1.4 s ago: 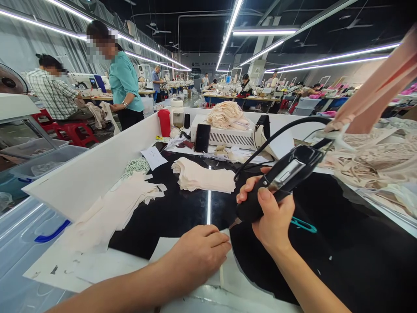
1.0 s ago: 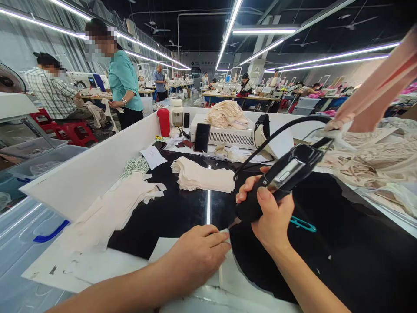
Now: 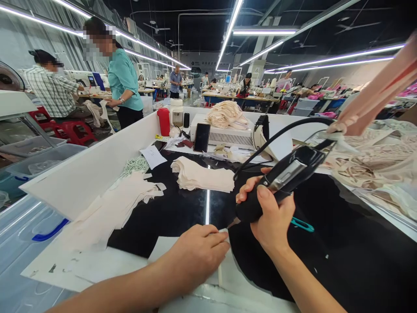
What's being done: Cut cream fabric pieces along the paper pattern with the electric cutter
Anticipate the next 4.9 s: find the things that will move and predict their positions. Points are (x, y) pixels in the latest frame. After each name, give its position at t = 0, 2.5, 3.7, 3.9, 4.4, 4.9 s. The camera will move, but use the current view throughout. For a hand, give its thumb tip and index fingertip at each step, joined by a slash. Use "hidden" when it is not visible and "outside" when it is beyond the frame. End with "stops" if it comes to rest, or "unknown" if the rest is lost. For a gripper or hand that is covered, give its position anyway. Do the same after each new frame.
black electric cutter: (281, 181) hidden hidden (352, 211) (345, 212) (341, 209)
off-white curved fabric piece: (220, 266) (213, 236) (200, 231) (207, 234) (193, 237) (188, 236)
left hand: (218, 252)/(224, 250) (215, 214)/(219, 213) (205, 247)/(206, 243) (204, 246)/(208, 242) (237, 248)/(231, 251) (239, 244)/(231, 251)

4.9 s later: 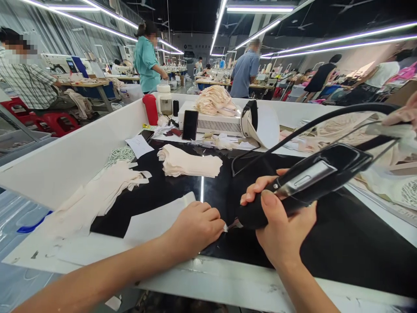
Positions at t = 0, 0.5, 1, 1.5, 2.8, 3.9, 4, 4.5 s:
black electric cutter: (301, 183) (300, 185) (300, 184) (299, 184) (302, 184) (316, 191) stops
left hand: (221, 224)/(214, 230) (220, 224)/(216, 227) (220, 223)/(216, 229) (220, 225)/(217, 231) (221, 226)/(220, 231) (209, 230)/(207, 238) (209, 232)/(207, 239) (211, 235)/(209, 242)
right hand: (257, 186)/(278, 176) (257, 187)/(277, 175) (255, 186)/(276, 177) (254, 187)/(276, 176) (260, 185)/(279, 175) (268, 193)/(288, 181) stops

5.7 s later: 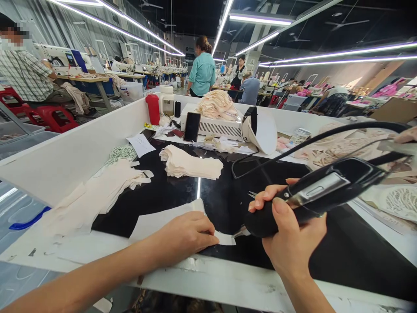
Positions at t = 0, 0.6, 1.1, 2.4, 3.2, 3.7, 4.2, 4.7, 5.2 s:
black electric cutter: (311, 195) (310, 194) (296, 192) (294, 193) (313, 203) (306, 200) (314, 199) (312, 200) (314, 210)
left hand: (212, 241)/(215, 245) (215, 251)/(216, 249) (216, 250)/(216, 250) (216, 251)/(219, 247) (213, 252)/(218, 251) (215, 255)/(221, 254) (212, 252)/(217, 251) stops
right hand: (267, 192)/(287, 185) (268, 190)/(291, 183) (254, 191)/(274, 182) (255, 193)/(274, 184) (269, 202)/(287, 190) (262, 197)/(282, 187) (270, 196)/(290, 189) (267, 196)/(287, 188) (267, 209)/(284, 194)

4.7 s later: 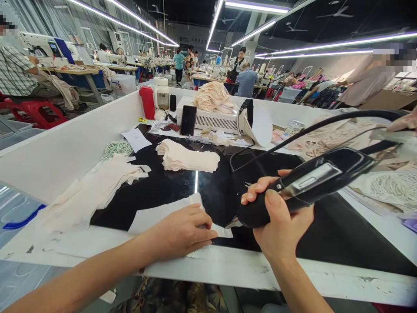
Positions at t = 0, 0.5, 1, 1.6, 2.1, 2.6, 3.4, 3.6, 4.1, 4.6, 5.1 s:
black electric cutter: (303, 185) (304, 195) (315, 196) (307, 190) (294, 169) (279, 172) (277, 168) (278, 169) (273, 171) (274, 170) (263, 171)
off-white curved fabric piece: (180, 218) (179, 218) (180, 217) (183, 217) (182, 233) stops
left hand: (210, 240)/(215, 239) (212, 240)/(214, 240) (210, 238)/(214, 238) (207, 225)/(210, 225) (198, 224)/(196, 229) (213, 224)/(220, 211) (215, 225)/(218, 215) (213, 225)/(216, 214) (211, 225)/(216, 213) (212, 225)/(215, 214) (207, 227)/(216, 216)
right hand: (262, 184)/(280, 176) (262, 195)/(278, 182) (270, 193)/(287, 183) (265, 189)/(283, 180) (266, 165)/(277, 163) (250, 167)/(262, 165) (249, 169)/(264, 163) (248, 169)/(261, 165) (242, 172)/(256, 168) (243, 172)/(258, 170) (234, 173)/(246, 167)

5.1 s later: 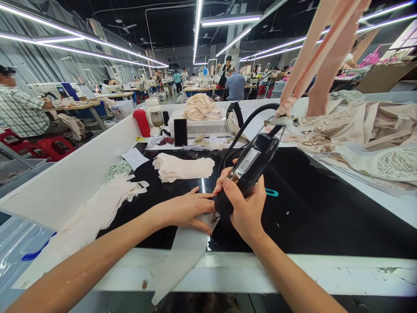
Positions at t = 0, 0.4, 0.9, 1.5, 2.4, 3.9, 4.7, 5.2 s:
black electric cutter: (246, 171) (254, 169) (253, 170) (255, 174) (252, 181) (255, 178) (276, 188) (267, 183)
off-white curved fabric piece: (187, 245) (187, 245) (187, 245) (188, 245) (192, 248) (197, 228) (202, 233) (203, 234)
left hand: (211, 236)/(219, 223) (210, 233)/(213, 224) (212, 234)/(214, 226) (210, 236)/(218, 222) (207, 228)/(206, 225) (183, 216)/(197, 215) (195, 214)/(207, 213) (198, 215)/(207, 215)
right hand: (219, 178)/(232, 169) (224, 176)/(239, 170) (225, 177)/(240, 170) (223, 181)/(241, 170) (227, 182)/(243, 171) (224, 182)/(242, 171) (241, 192)/(255, 178) (239, 186)/(254, 173)

